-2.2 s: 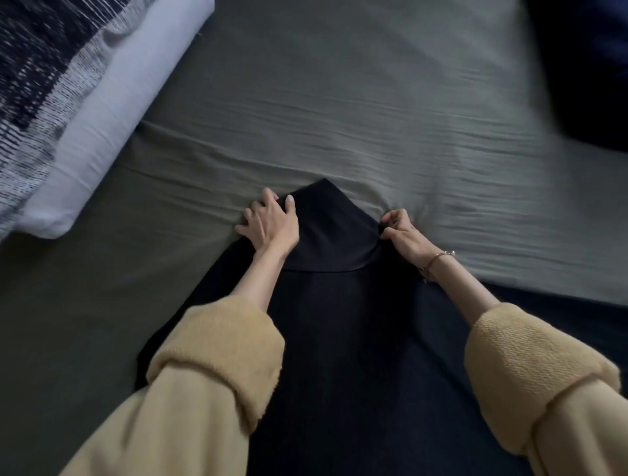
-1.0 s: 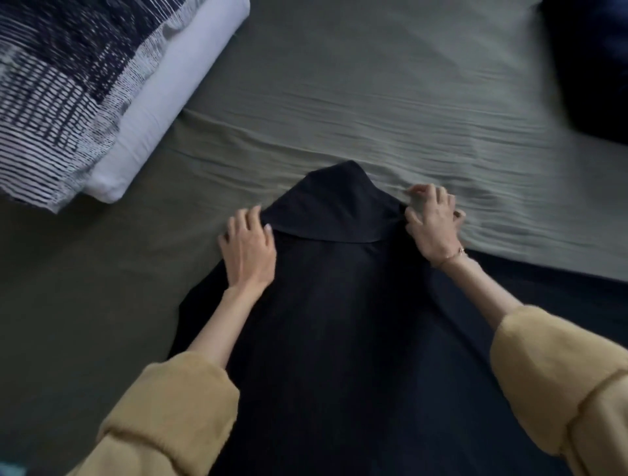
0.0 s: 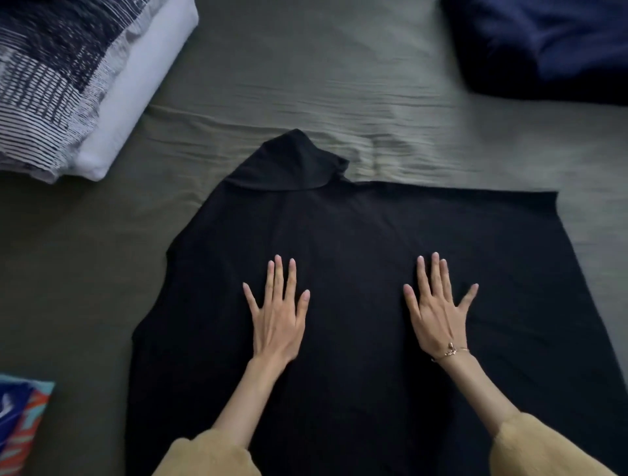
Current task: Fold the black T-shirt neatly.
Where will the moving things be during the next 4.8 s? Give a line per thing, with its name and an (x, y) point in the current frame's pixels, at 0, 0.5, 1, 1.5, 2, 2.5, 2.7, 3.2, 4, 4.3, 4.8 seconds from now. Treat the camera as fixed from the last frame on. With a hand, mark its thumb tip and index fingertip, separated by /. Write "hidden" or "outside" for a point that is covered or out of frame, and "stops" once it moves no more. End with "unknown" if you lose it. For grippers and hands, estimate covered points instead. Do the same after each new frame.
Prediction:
black T-shirt: (363, 324) (383, 359) (373, 335) (347, 281) (331, 267) (343, 270) (336, 271) (352, 300) (397, 368) (401, 369) (394, 337)
left hand: (307, 292)/(290, 260) (335, 389)/(308, 336) (273, 256)/(260, 228) (224, 181)/(212, 169) (222, 183)/(213, 171) (223, 181)/(204, 166) (253, 197)/(237, 173) (265, 279)/(254, 247) outside/(374, 418) outside (321, 422)/(337, 412)
right hand: (409, 290)/(422, 257) (469, 383)/(482, 338) (362, 256)/(365, 225) (306, 162)/(317, 143) (283, 134)/(292, 137) (272, 176)/(273, 153) (286, 173)/(295, 149) (322, 254)/(332, 223) outside/(479, 405) outside (620, 438)/(604, 429)

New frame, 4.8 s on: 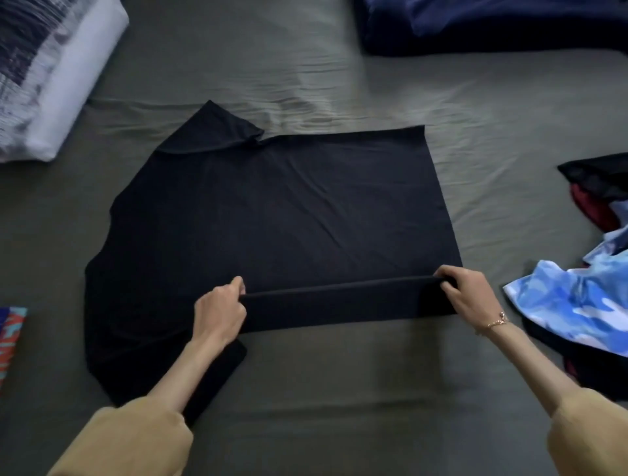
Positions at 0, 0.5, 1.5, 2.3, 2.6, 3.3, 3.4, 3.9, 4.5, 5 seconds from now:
black T-shirt: (275, 236) (273, 217) (267, 219) (231, 212) (242, 211) (247, 208) (253, 208) (253, 210) (248, 207) (250, 212)
left hand: (226, 301)/(238, 293) (245, 242)/(244, 247) (126, 322)/(140, 298) (113, 265)/(121, 260) (121, 263)/(127, 259) (125, 266)/(129, 262) (125, 266)/(129, 262) (124, 265)/(119, 272) (149, 237)/(146, 234) (162, 267)/(171, 244)
right hand: (444, 284)/(434, 281) (446, 244)/(453, 243) (238, 359)/(214, 333) (181, 203)/(190, 204) (204, 226)/(203, 204) (198, 219)/(209, 205) (208, 238)/(216, 207) (217, 228)/(226, 222) (227, 233)/(207, 223) (247, 266)/(225, 258)

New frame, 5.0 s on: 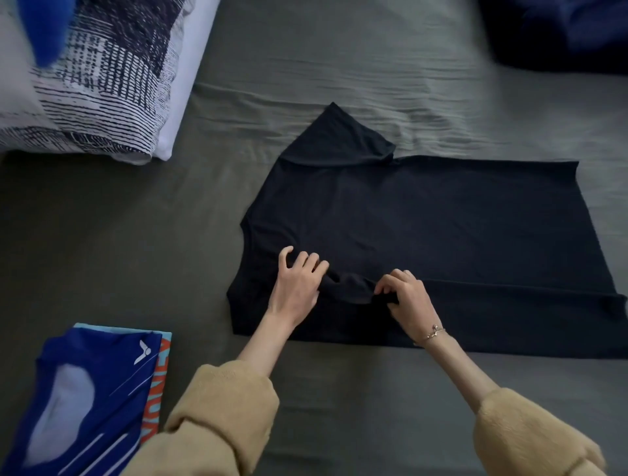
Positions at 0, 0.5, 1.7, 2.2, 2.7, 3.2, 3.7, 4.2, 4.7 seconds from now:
black T-shirt: (412, 250) (415, 248) (417, 254) (414, 265) (414, 277) (420, 275) (416, 269) (426, 271) (427, 270)
left hand: (306, 296)/(317, 274) (304, 324)/(317, 294) (394, 173)/(400, 142) (363, 227)/(375, 214) (389, 274)/(390, 264) (395, 270)/(393, 270) (389, 269)/(393, 260) (365, 250)/(367, 245) (291, 254)/(303, 258)
right hand: (400, 306)/(378, 295) (405, 312)/(377, 302) (519, 181)/(507, 150) (566, 248)/(556, 235) (592, 286)/(573, 270) (578, 296)/(579, 289) (580, 286)/(569, 273) (469, 257)/(458, 249) (364, 202)/(381, 202)

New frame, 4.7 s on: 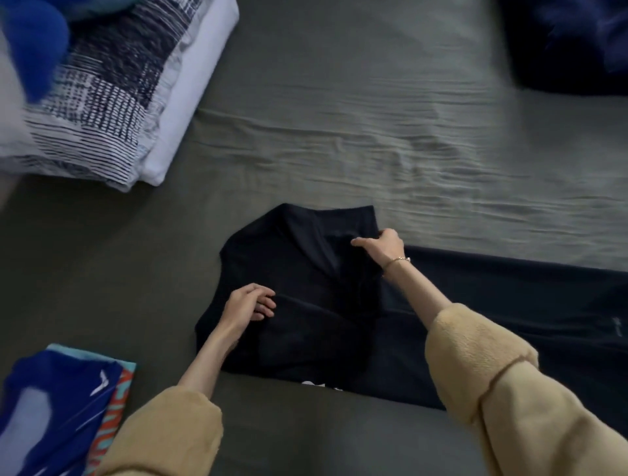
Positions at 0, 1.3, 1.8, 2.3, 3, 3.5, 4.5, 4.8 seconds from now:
black T-shirt: (412, 319) (395, 321) (394, 321) (382, 317) (384, 320) (398, 325) (412, 327) (414, 324)
left hand: (262, 290)/(274, 296) (251, 297)/(252, 304) (254, 296)/(245, 305) (250, 294)/(251, 303) (246, 296)/(252, 297) (237, 296)/(231, 300) (457, 336)/(456, 304) (410, 336)/(405, 317)
right hand: (347, 238)/(370, 237) (314, 313)/(313, 308) (322, 265)/(343, 252) (281, 246)/(289, 237) (288, 284)/(289, 254) (373, 301)/(386, 269) (623, 343)/outside (621, 330)/outside

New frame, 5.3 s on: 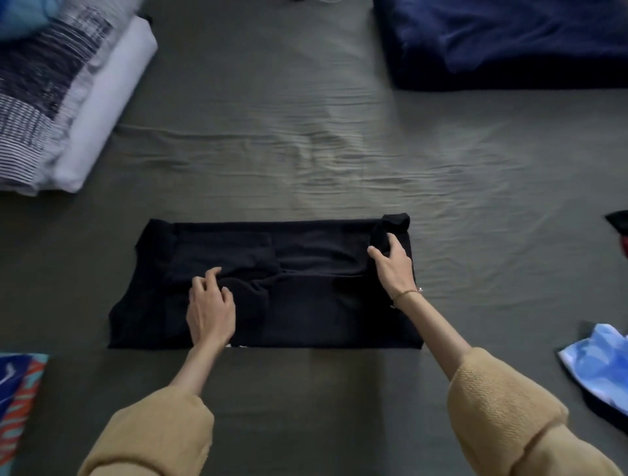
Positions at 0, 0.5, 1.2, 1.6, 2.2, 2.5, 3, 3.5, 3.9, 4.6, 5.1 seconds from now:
black T-shirt: (275, 285) (229, 282) (216, 282) (213, 282) (217, 283) (212, 284) (158, 283) (159, 285) (174, 286) (96, 228) (168, 338)
left hand: (222, 287)/(218, 271) (156, 280)/(174, 269) (151, 259)/(156, 264) (183, 265)/(182, 244) (164, 283)/(159, 259) (198, 283)/(201, 262) (119, 270)/(142, 267) (129, 268)/(131, 270) (140, 255)/(127, 251) (68, 245)/(67, 224) (112, 365)/(116, 368)
right hand: (369, 246)/(372, 236) (212, 248)/(231, 227) (156, 260)/(163, 250) (258, 261)/(268, 246) (290, 264)/(311, 262) (273, 256)/(288, 255) (144, 253)/(162, 237) (145, 255)/(155, 245) (195, 243)/(225, 237) (142, 242)/(140, 231) (229, 373)/(205, 366)

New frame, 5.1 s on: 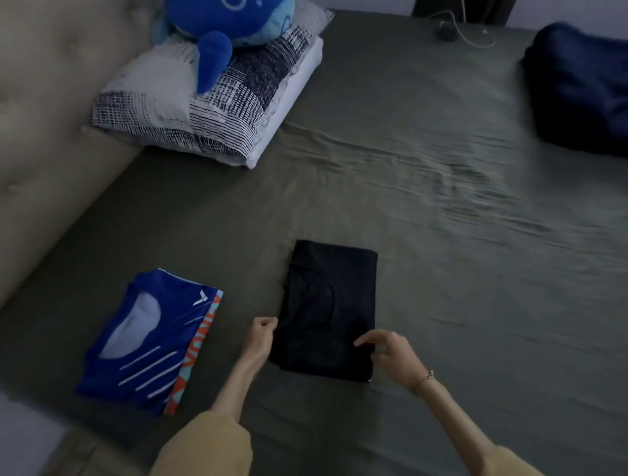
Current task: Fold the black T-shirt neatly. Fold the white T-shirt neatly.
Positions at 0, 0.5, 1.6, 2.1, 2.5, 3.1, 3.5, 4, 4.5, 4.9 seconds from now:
black T-shirt: (327, 309) (328, 308) (150, 331) (170, 332) (172, 331) (164, 332) (156, 330) (156, 313) (156, 313) hidden
left hand: (278, 317)/(277, 320) (297, 330)/(294, 321) (74, 341)/(84, 323) (99, 363)/(110, 342) (93, 352)/(104, 352) (107, 333)/(94, 309) (121, 341)/(106, 312) (269, 366)/(261, 342) (507, 385)/(495, 358) outside
right hand: (379, 355)/(357, 343) (349, 301)/(353, 307) (156, 319)/(141, 321) (174, 317)/(185, 304) (171, 314)/(194, 303) (179, 306)/(207, 303) (237, 314)/(235, 325) (385, 359)/(383, 373) outside outside

